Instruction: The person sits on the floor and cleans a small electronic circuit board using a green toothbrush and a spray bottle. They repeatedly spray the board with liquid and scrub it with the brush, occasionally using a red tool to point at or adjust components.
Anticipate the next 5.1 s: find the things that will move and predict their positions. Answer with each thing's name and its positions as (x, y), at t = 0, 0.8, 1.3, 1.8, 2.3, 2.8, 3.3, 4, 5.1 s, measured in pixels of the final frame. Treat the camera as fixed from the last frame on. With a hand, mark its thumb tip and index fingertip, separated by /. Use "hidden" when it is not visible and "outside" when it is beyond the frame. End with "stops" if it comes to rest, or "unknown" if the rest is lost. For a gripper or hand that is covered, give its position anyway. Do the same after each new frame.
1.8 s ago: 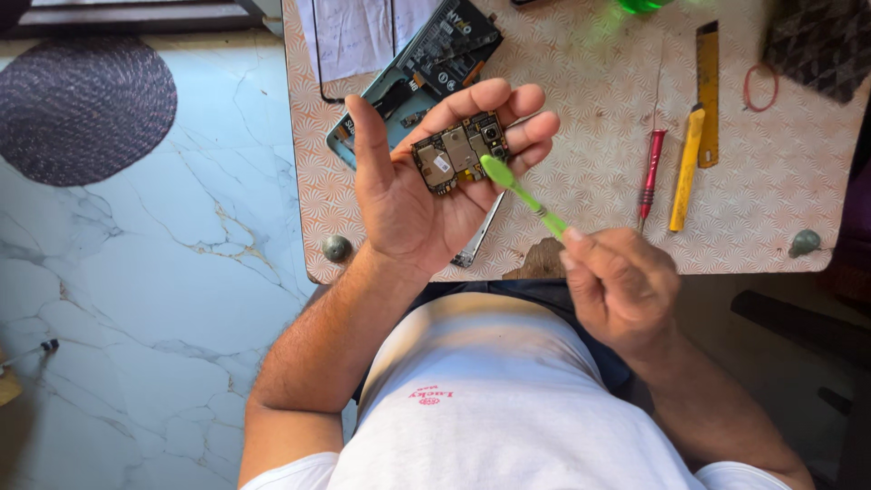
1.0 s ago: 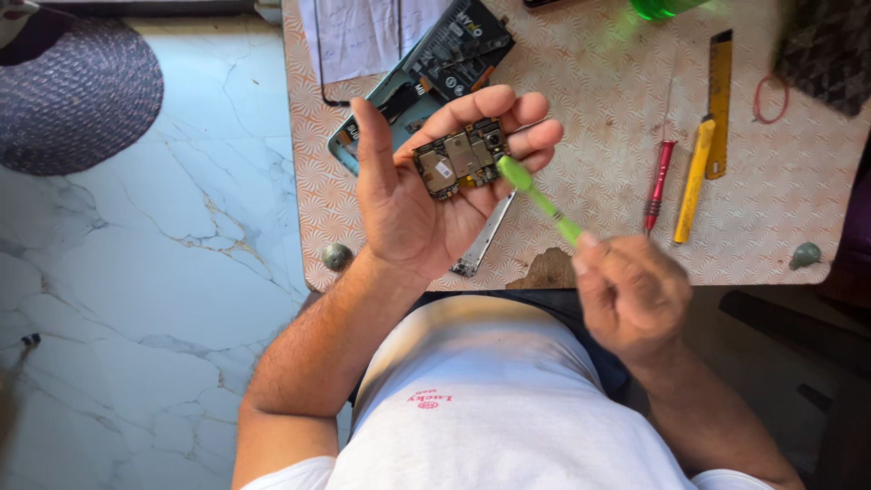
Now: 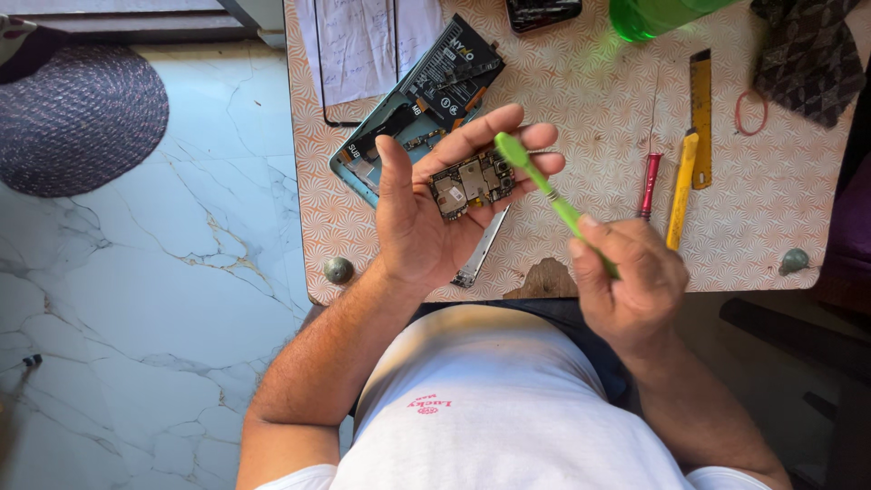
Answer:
green toothbrush: (554, 197) (542, 210) (554, 218) (554, 220) (552, 225) (553, 232) (564, 212) (521, 221) (510, 238)
left hand: (371, 143)/(511, 122) (371, 140)/(515, 128) (374, 136)/(516, 131) (366, 138)/(504, 129) (363, 130)/(502, 126) (362, 132)/(510, 134) (375, 136)/(527, 131) (382, 134)/(531, 130) (354, 133)/(507, 127)
right hand: (565, 245)/(576, 230) (570, 246)/(583, 231) (576, 250)/(589, 236) (568, 264)/(580, 252) (574, 264)/(588, 254) (586, 272)/(594, 257) (581, 261)/(589, 244) (546, 268)/(551, 249) (540, 278)/(543, 264)

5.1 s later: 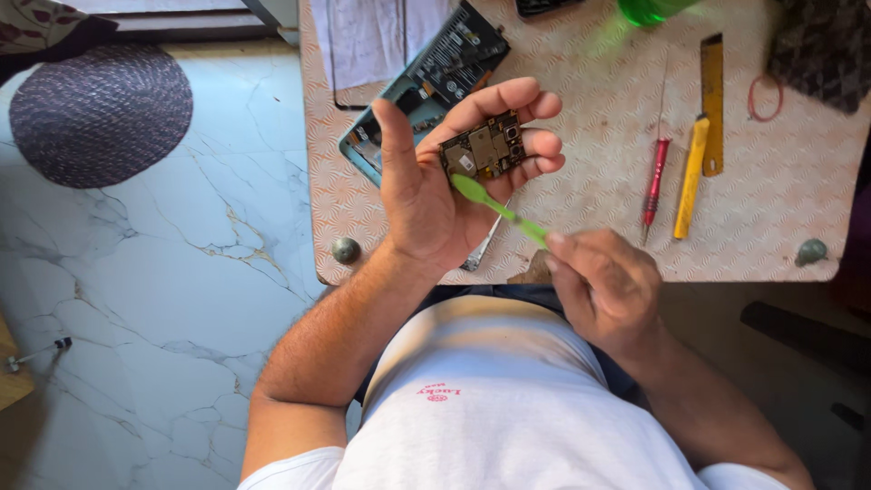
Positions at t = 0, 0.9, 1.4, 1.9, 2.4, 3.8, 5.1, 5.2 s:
small phone circuit board: (482, 150) (476, 155) (486, 162) (494, 170) (494, 165) (471, 154) (486, 169) (488, 167)
green toothbrush: (517, 219) (536, 214) (518, 197) (536, 203) (506, 216) (553, 212) (557, 182) (538, 196)
left hand: (362, 110)/(513, 103) (362, 113)/(510, 108) (384, 120)/(527, 120) (394, 122)/(539, 120) (389, 119)/(539, 118) (352, 112)/(505, 109) (383, 126)/(523, 99) (384, 126)/(524, 99)
right hand: (548, 259)/(550, 244) (559, 248)/(564, 238) (551, 242)/(558, 224) (559, 241)/(566, 225) (543, 251)/(546, 235) (579, 247)/(590, 232) (576, 236)/(588, 214) (572, 237)/(583, 215)

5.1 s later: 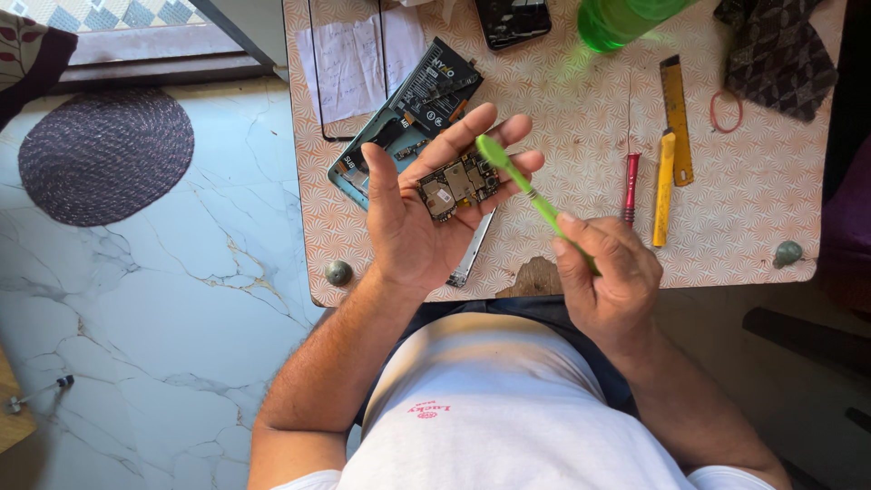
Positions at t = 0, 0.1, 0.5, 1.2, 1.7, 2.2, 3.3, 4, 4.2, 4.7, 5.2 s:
small phone circuit board: (459, 185) (460, 183) (461, 186) (464, 191) (468, 189) (468, 202) (465, 206) (475, 229) stops
green toothbrush: (532, 193) (515, 208) (520, 203) (545, 176) (505, 203) (622, 162) (566, 183) (545, 182) stops
red precision screwdriver: (630, 195) (630, 195) (630, 195) (630, 195) (630, 195) (630, 195) (630, 195) (691, 194) (628, 176) (603, 169) (580, 167)
left hand: (358, 151)/(489, 118) (358, 151)/(490, 118) (361, 150)/(495, 124) (377, 141)/(511, 135) (380, 142)/(513, 138) (368, 148)/(513, 146) (420, 176)/(496, 165) (399, 161)/(524, 180) (396, 161)/(529, 180) (378, 150)/(521, 161) (377, 154)/(523, 161)
right hand: (551, 243)/(560, 221) (548, 244)/(555, 223) (544, 243)/(550, 223) (596, 187)/(590, 180) (561, 214)/(555, 202) (638, 192)/(649, 182) (576, 230)/(590, 202) (668, 197)/(670, 182) (613, 186)/(613, 166) (591, 171)/(594, 158) (562, 170)/(564, 154)

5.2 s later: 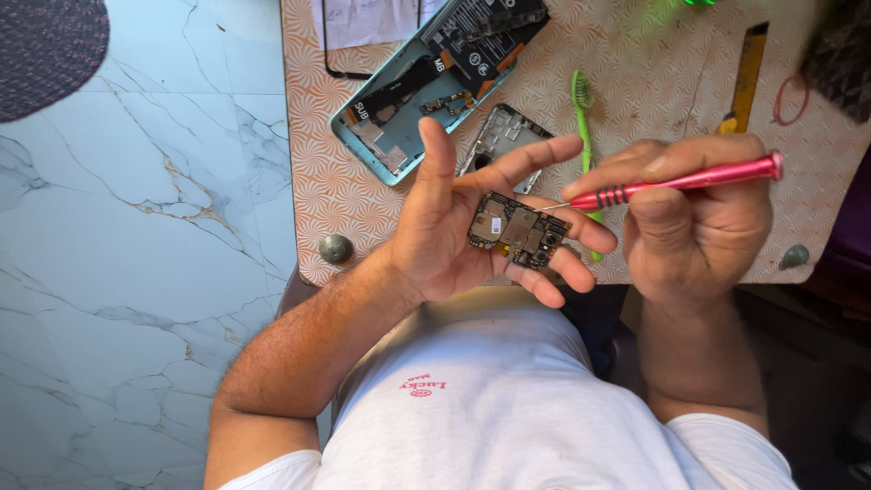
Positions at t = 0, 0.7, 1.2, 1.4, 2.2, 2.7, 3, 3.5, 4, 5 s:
red precision screwdriver: (670, 185) (607, 157) (669, 165) (674, 175) (685, 176) (676, 191) (678, 193) (691, 190) (650, 253) (655, 248)
left hand: (410, 111)/(577, 142) (408, 115)/(580, 153) (404, 111)/(565, 145) (404, 112)/(566, 145) (404, 110)/(565, 144) (406, 117)/(562, 148) (400, 116)/(559, 146) (400, 114)/(559, 145) (404, 117)/(563, 143) (408, 138)/(577, 161)
right hand: (658, 193)/(657, 165) (600, 168)/(605, 144) (658, 174)/(659, 159) (664, 178)/(664, 163) (675, 179)/(674, 165) (669, 195)/(670, 171) (669, 199)/(670, 176) (685, 193)/(687, 173) (638, 267)/(653, 224) (641, 266)/(671, 228)

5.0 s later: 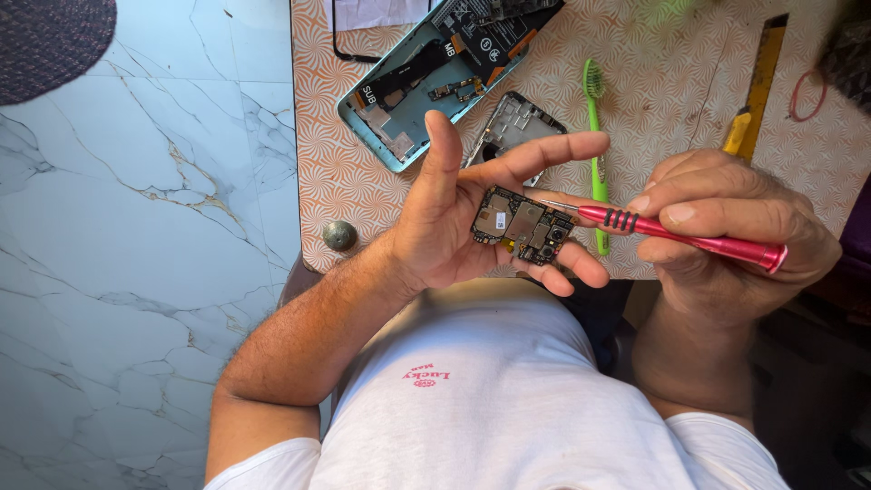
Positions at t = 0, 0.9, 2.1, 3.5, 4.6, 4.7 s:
small phone circuit board: (523, 226) (520, 226) (523, 224) (519, 230) (496, 195) (498, 193)
red precision screwdriver: (671, 233) (638, 198) (632, 192) (590, 270) (731, 264) (766, 250)
left hand: (418, 116)/(590, 148) (427, 120)/(584, 145) (433, 132)/(579, 150) (419, 102)/(590, 144) (464, 148)/(538, 127) (462, 151)/(532, 124)
right hand: (653, 254)/(686, 216) (624, 211)/(641, 178) (622, 202)/(637, 173) (580, 287)/(607, 255) (716, 268)/(702, 237) (721, 240)/(698, 223)

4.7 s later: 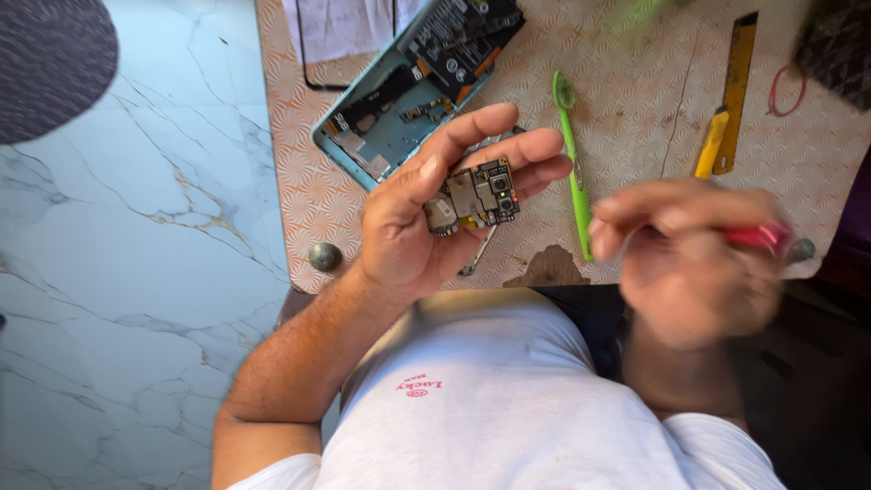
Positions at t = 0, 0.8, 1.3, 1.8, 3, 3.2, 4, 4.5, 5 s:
small phone circuit board: (472, 197) (605, 143) (528, 167) (515, 193) (506, 182) (507, 183) (513, 187) (524, 205) (523, 206)
red precision screwdriver: (742, 237) (735, 150) (601, 106) (564, 108) (574, 137) (575, 138) (584, 147) (597, 164) (598, 168)
left hand: (431, 158)/(502, 125) (308, 219)/(371, 97) (442, 225)/(430, 149) (485, 217)/(480, 162) (457, 181)/(488, 161) (458, 181)/(490, 162) (471, 191)/(496, 170) (488, 218)/(504, 188) (487, 216)/(505, 191)
right hand: (696, 229)/(673, 214) (650, 160)/(672, 133) (550, 149)/(540, 118) (528, 166)/(514, 141) (538, 189)/(517, 138) (542, 187)/(520, 139) (548, 192)/(525, 146) (556, 208)/(540, 162) (560, 211)/(541, 165)

